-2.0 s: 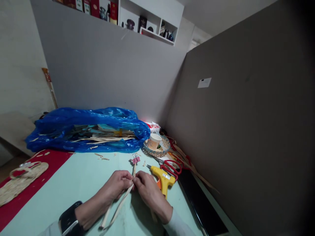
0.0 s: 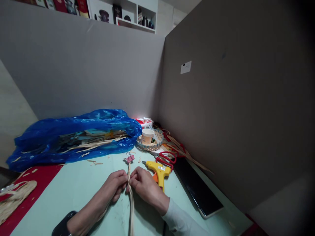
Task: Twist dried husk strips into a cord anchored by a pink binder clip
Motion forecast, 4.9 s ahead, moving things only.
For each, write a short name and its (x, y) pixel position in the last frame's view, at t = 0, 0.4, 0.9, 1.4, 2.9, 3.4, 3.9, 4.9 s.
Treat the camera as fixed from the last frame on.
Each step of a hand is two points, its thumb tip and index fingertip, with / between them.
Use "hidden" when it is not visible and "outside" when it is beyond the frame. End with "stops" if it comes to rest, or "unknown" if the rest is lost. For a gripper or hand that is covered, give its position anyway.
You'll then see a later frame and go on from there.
left hand: (130, 178)/(126, 183) (133, 179)/(128, 186) (133, 179)/(127, 184) (134, 184)/(130, 185) (134, 188)/(130, 205) (133, 181)/(129, 189) (131, 182)/(127, 193) (132, 185)/(129, 191)
right hand: (132, 181)/(130, 180) (133, 181)/(134, 186) (129, 186)/(129, 191) (132, 178)/(129, 187) (133, 184)/(128, 190) (132, 184)/(127, 190) (132, 185)/(134, 190) (131, 183)/(129, 186)

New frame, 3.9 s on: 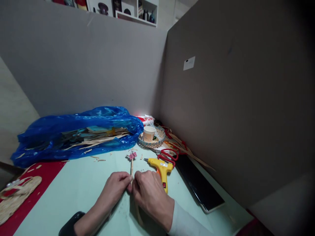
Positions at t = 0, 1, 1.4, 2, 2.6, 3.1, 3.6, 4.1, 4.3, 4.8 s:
left hand: (135, 177)/(131, 188) (135, 181)/(132, 186) (132, 185)/(131, 193) (134, 194)/(139, 199) (136, 177)/(133, 184) unknown
right hand: (136, 180)/(137, 186) (134, 178)/(132, 181) (134, 179)/(137, 190) (133, 180)/(130, 189) (133, 182)/(131, 192) (131, 198)/(129, 195) (135, 176)/(133, 181) (131, 180)/(131, 192) (133, 181)/(134, 193) (133, 185)/(132, 195)

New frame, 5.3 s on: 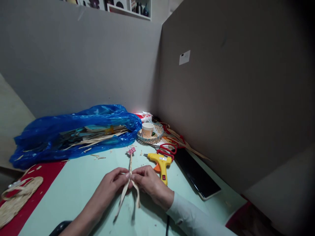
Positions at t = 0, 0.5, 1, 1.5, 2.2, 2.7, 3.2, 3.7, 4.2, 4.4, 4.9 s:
left hand: (133, 173)/(132, 177) (134, 177)/(131, 186) (133, 176)/(131, 188) (137, 180)/(135, 183) (128, 183)/(125, 197) (134, 200)/(135, 206) (137, 177)/(133, 182) (135, 181)/(130, 190) (134, 180)/(129, 188) (135, 183)/(132, 188) (135, 182)/(129, 176)
right hand: (131, 177)/(130, 188) (135, 179)/(135, 190) (132, 191)/(131, 193) (133, 177)/(133, 181) (133, 179)/(132, 192) (134, 184)/(131, 191) (131, 182)/(126, 189) (137, 182)/(138, 190) (133, 201)/(130, 196) (132, 184)/(135, 190) (132, 180)/(132, 188)

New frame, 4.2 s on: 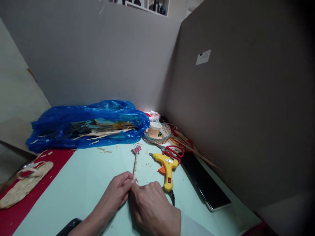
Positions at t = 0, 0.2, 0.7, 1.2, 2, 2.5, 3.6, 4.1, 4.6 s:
wide dried husk strip: hidden hidden hidden hidden hidden hidden hidden (181, 135) (185, 150)
left hand: (139, 178)/(133, 186) (140, 181)/(136, 186) (140, 180)/(134, 174) (141, 182)/(137, 179) (133, 206)/(144, 198) (143, 180)/(139, 188) unknown
right hand: (136, 200)/(133, 194) (137, 182)/(139, 188) (137, 178)/(136, 186) (137, 180)/(138, 186) (137, 184)/(137, 186) (137, 183)/(136, 188) unknown

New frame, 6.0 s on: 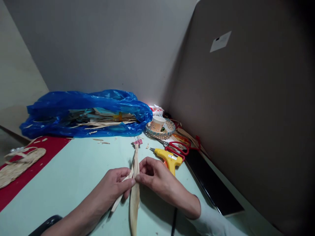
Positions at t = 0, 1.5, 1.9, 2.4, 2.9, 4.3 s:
wide dried husk strip: (135, 193) (134, 193) (134, 192) (133, 192) (135, 186) (246, 153)
right hand: (137, 178)/(139, 174) (137, 181)/(139, 178) (137, 181)/(138, 177) (138, 181)/(137, 177) (140, 179)/(138, 176) (249, 142)/(228, 136)

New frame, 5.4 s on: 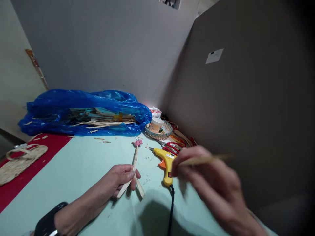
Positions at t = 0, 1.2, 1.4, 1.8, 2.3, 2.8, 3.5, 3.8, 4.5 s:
wide dried husk strip: (202, 160) (140, 174) (139, 178) (141, 186) (143, 179) (145, 192) (161, 209) (159, 210) (157, 221)
left hand: (140, 169)/(140, 177) (140, 171)/(138, 175) (140, 171)/(137, 173) (139, 168)/(137, 173) (141, 170)/(138, 173) (139, 168)/(135, 178) (140, 166)/(134, 176) (141, 165)/(135, 176) (140, 168)/(128, 183)
right hand: (183, 169)/(175, 170) (141, 174)/(142, 180) (140, 176)/(142, 182) (142, 208)/(151, 215) (145, 176)/(152, 194) (144, 181)/(149, 194) (141, 168)/(141, 173) (140, 165)/(141, 173) (134, 178)/(137, 184)

